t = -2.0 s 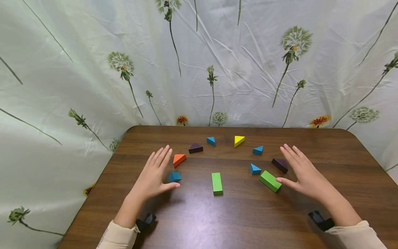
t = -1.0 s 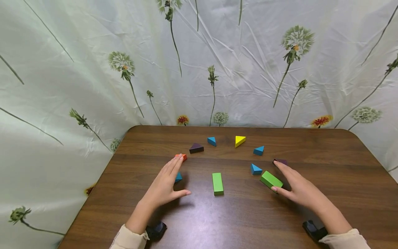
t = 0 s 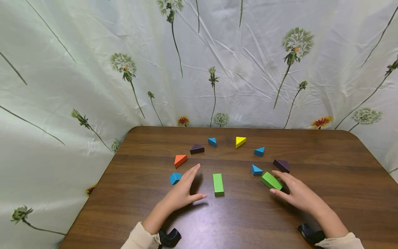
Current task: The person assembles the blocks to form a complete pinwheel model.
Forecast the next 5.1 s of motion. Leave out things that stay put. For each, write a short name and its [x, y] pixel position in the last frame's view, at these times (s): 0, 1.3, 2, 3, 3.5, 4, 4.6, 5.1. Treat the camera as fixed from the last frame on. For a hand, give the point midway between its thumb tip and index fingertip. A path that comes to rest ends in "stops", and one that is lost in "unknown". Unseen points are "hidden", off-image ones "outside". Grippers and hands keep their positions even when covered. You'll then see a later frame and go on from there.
green rectangular block: [218, 184] [218, 184] [220, 181] [224, 177] [224, 177] [226, 176] [229, 177] [230, 177]
green rectangular block: [272, 182] [269, 186] [267, 186] [252, 197] [246, 200] [244, 200] [236, 201] [232, 200]
left hand: [201, 181] [214, 184] [216, 181] [221, 176] [220, 174] [222, 173] [225, 173] [226, 174]
right hand: [271, 182] [268, 187] [265, 187] [250, 197] [243, 201] [243, 199] [235, 201] [233, 201]

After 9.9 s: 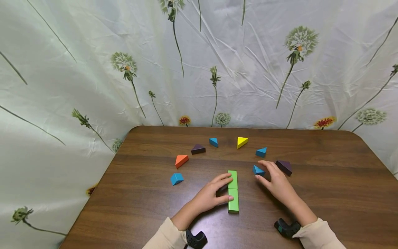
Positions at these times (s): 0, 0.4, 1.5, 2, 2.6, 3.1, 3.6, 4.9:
small blue triangular block: [258, 171] [257, 172] [257, 171] [255, 166] [246, 161] [239, 161] [236, 163] [232, 164]
right hand: [256, 170] [256, 172] [257, 171] [254, 166] [245, 160] [238, 161] [235, 162] [232, 161]

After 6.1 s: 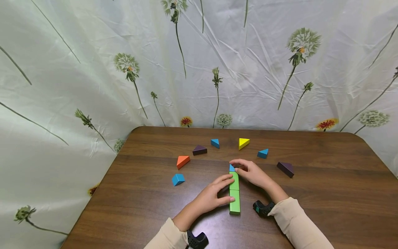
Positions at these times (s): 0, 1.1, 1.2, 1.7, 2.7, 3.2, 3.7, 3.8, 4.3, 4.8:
right hand: [231, 167] [238, 159] [242, 157] [259, 158] [283, 163] [287, 166] [289, 167] [289, 167] [290, 166] [288, 163]

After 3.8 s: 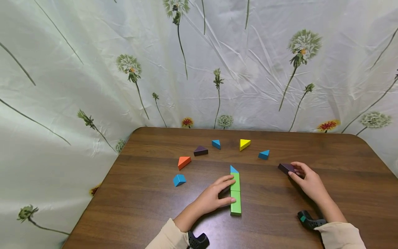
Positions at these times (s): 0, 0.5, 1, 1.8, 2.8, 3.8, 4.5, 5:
dark purple triangular block: [287, 169] [288, 169] [286, 165] [273, 158] [254, 159] [244, 168] stops
right hand: [290, 168] [291, 167] [289, 164] [275, 158] [255, 159] [244, 168] [246, 170] [243, 172]

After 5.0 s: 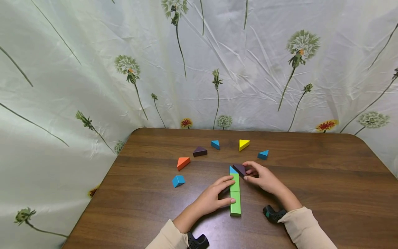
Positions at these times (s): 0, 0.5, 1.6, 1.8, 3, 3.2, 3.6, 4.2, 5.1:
right hand: [242, 172] [240, 172] [241, 169] [243, 167] [262, 150] [262, 151] [264, 152] [265, 154] [262, 152]

